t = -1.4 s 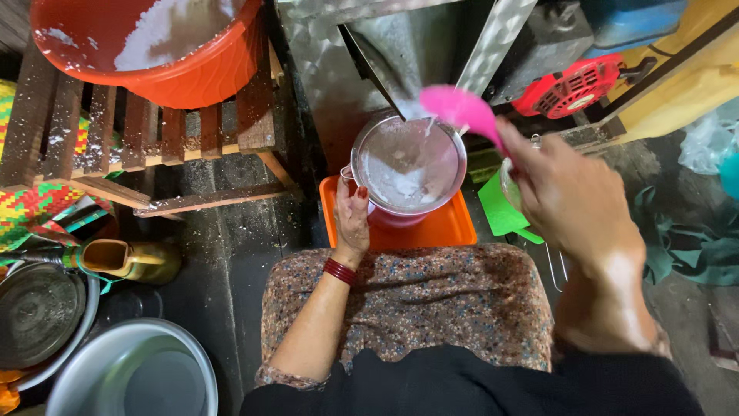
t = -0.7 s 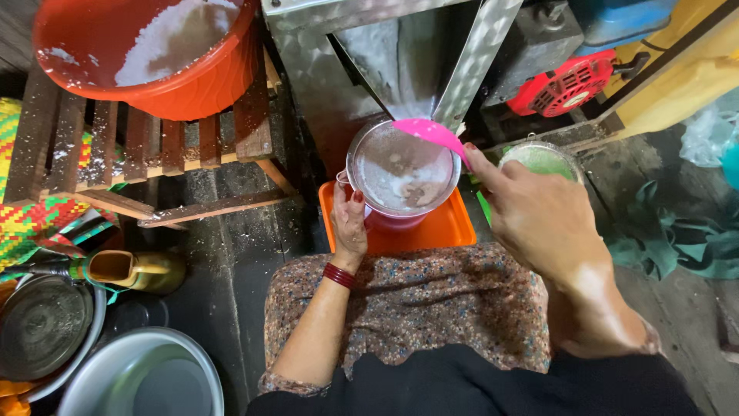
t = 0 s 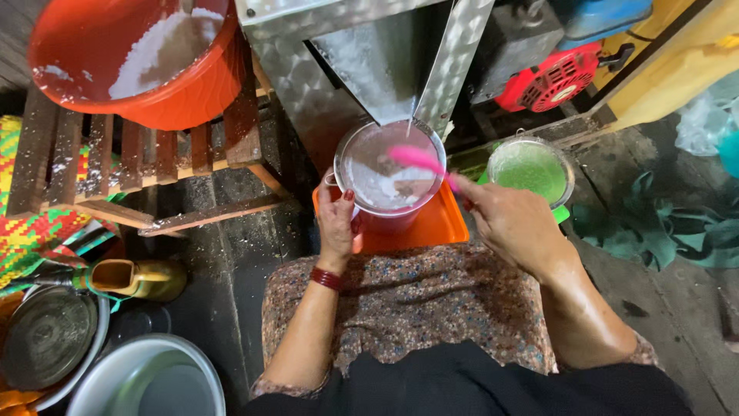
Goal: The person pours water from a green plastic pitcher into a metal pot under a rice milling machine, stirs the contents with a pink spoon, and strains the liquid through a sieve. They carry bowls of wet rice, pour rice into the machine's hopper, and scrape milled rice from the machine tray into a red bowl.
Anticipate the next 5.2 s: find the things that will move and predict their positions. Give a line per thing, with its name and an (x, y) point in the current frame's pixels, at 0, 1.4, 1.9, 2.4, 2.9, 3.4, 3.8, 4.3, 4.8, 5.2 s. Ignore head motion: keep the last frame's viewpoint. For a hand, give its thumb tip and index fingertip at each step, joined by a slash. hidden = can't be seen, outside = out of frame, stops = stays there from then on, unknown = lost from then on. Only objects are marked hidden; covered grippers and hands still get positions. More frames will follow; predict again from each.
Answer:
pink plastic spoon: (423, 162) (594, 183) (581, 190) (655, 178) outside (726, 136) (574, 128) (527, 52) (370, 105) (452, 148)
metal sieve with long wire handle: (530, 174) (530, 174) (512, 156) (572, 123) (654, 43) outside hidden outside (63, 112) (117, 166)
green plastic pitcher: (525, 187) (525, 187) (491, 174) (539, 148) (601, 95) outside hidden outside (76, 138) (125, 187)
left hand: (350, 192)/(335, 170) (344, 184)/(330, 157) (341, 180)/(330, 159) (342, 178)/(327, 161) (342, 176)/(337, 153) (685, 192)/(690, 178) (488, 129)/(501, 152) (152, 228)/(201, 199) (127, 266)/(143, 300) (163, 268)/(174, 307)
right hand: (476, 206)/(452, 172) (564, 216)/(561, 207) (552, 201)/(539, 209) (612, 199)/(597, 212) (698, 174)/(668, 190) (672, 175)/(625, 179) (537, 152)/(506, 161) (483, 57)/(446, 67) (318, 121)/(312, 132) (387, 140)/(388, 149)

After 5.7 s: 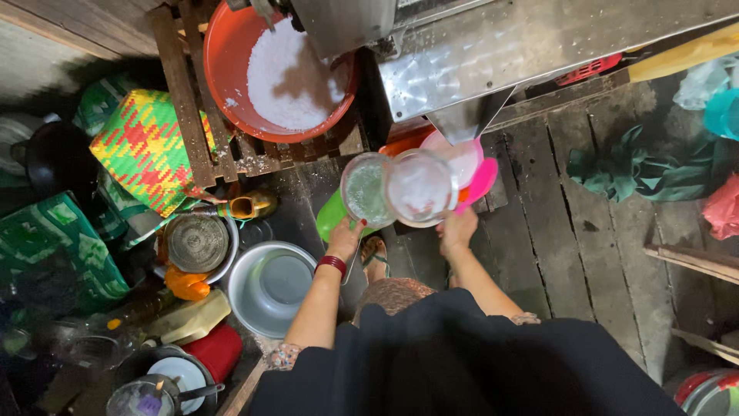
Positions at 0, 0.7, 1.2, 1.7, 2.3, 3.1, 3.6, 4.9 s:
pink plastic spoon: (478, 187) (374, 206) (442, 180) (442, 180) (442, 180) (442, 180) (442, 180) hidden
round metal sieve with white pulp: (419, 188) (373, 198) (373, 198) (373, 198) (373, 198) (373, 198) (373, 198) hidden
metal sieve with long wire handle: (367, 188) (363, 211) (366, 201) (390, 196) (436, 179) (456, 187) (456, 187) hidden
green plastic pitcher: (342, 210) (360, 229) hidden hidden (416, 208) (430, 185) (430, 185) hidden
pink plastic pitcher: (457, 157) (457, 157) (450, 162) (470, 169) (523, 228) (599, 321) (704, 407) outside
left hand: (370, 213)/(355, 207) (371, 245)/(372, 233) (370, 236)/(372, 228) (383, 231)/(385, 225) (427, 209)/(431, 198) (530, 244)/(524, 223) (649, 340)/(674, 325) outside
right hand: (441, 206)/(446, 204) (386, 223)/(388, 206) (430, 162)/(414, 170) (459, 189)/(455, 197) (515, 260)/(514, 271) (567, 359)/(557, 370) (599, 394)/(587, 402) outside

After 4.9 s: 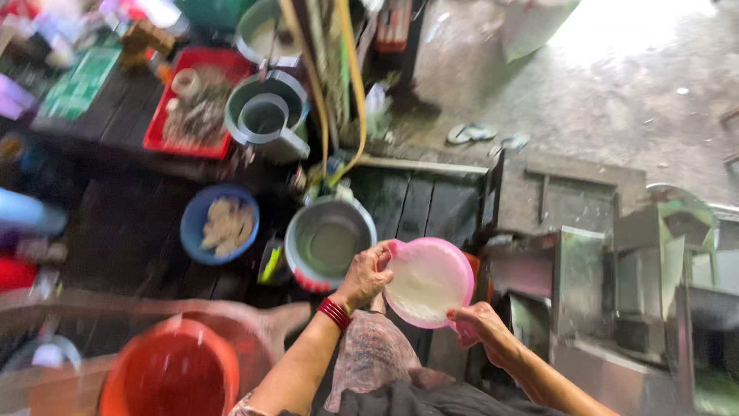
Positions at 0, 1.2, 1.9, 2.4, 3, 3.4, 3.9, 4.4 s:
pink plastic pitcher: (427, 282) outside outside outside outside outside outside hidden
clear plastic pitcher: hidden outside outside outside outside outside outside (283, 90)
left hand: (388, 271)/(399, 244) outside outside outside outside outside (443, 125)/(439, 115) (298, 168)/(298, 167)
right hand: (452, 311)/(461, 328) outside outside outside outside outside outside (310, 100)/(313, 90)

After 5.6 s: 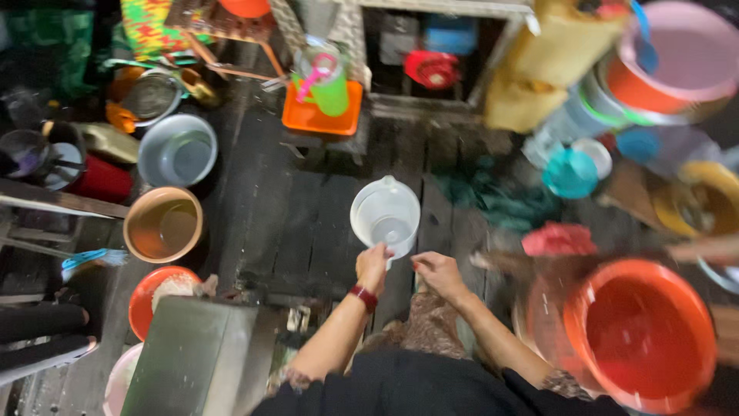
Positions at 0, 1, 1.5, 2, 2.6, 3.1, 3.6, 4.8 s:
pink plastic spoon: (315, 73) (315, 73) (316, 71) (345, 76) (351, 69) (299, 68) (310, 77) (248, 27)
round metal sieve with white pulp: (318, 64) (318, 64) (318, 64) (320, 67) (318, 66) (258, 81) (249, 79) (249, 79)
clear plastic pitcher: (385, 216) (221, 99) (236, 65) (244, 53) (245, 56) (245, 71) (248, 89) (263, 100)
left hand: (383, 241)/(392, 251) (221, 125)/(228, 135) (234, 88)/(233, 91) (236, 66)/(234, 74) (239, 64)/(238, 78) (233, 74)/(238, 89) (243, 87)/(246, 103) (208, 142)/(197, 152)
right hand: (412, 263)/(409, 257) (297, 63)/(300, 75) (317, 85)/(324, 75) (320, 78)/(322, 82) (326, 74)/(327, 75) (276, 87)/(275, 87) (294, 90)/(297, 89) (255, 32)/(258, 13)

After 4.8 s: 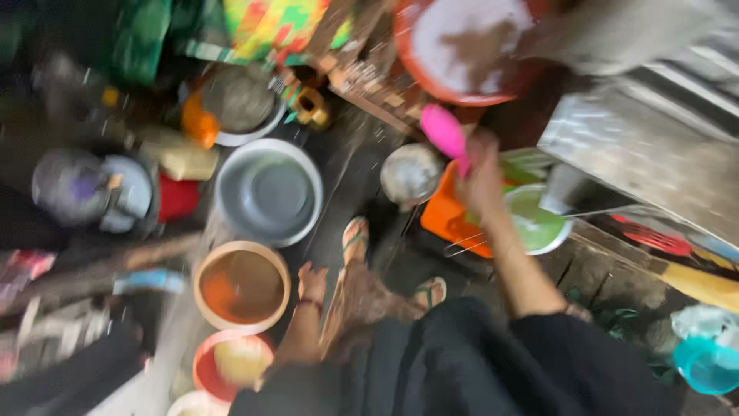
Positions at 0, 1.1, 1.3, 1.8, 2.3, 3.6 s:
pink plastic spoon: (447, 136) (497, 83) (504, 74) (486, 95) (458, 119) (413, 168)
large red plastic basin: (471, 44) (471, 44) (471, 44) (484, 41) (440, 62) (371, 62)
tan plastic bucket: (241, 287) (239, 281) (228, 287) (196, 286) stops
left hand: (330, 259)/(309, 254) (249, 269)/(264, 260) (236, 281)/(243, 271) (252, 270)/(260, 269) (290, 253)/(280, 249) (295, 249)/(284, 235)

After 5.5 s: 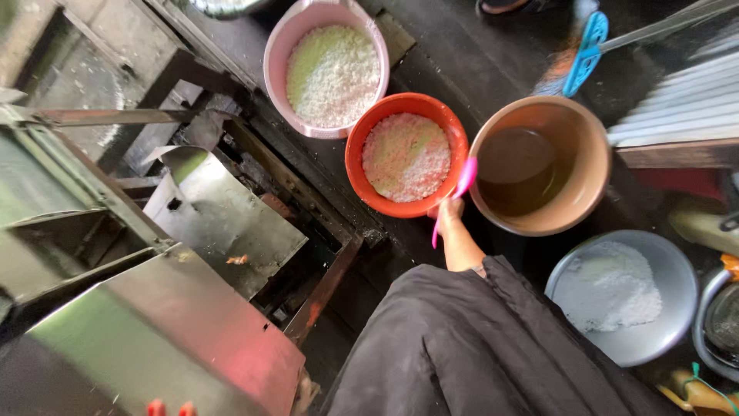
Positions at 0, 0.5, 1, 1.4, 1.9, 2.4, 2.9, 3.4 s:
pink plastic spoon: (462, 185) (477, 217) outside outside outside outside outside outside
small red bowl of white grains: (406, 155) (415, 203) outside outside outside outside outside outside
right hand: (437, 190)/(439, 188) (446, 225)/(449, 226) outside outside outside outside outside outside

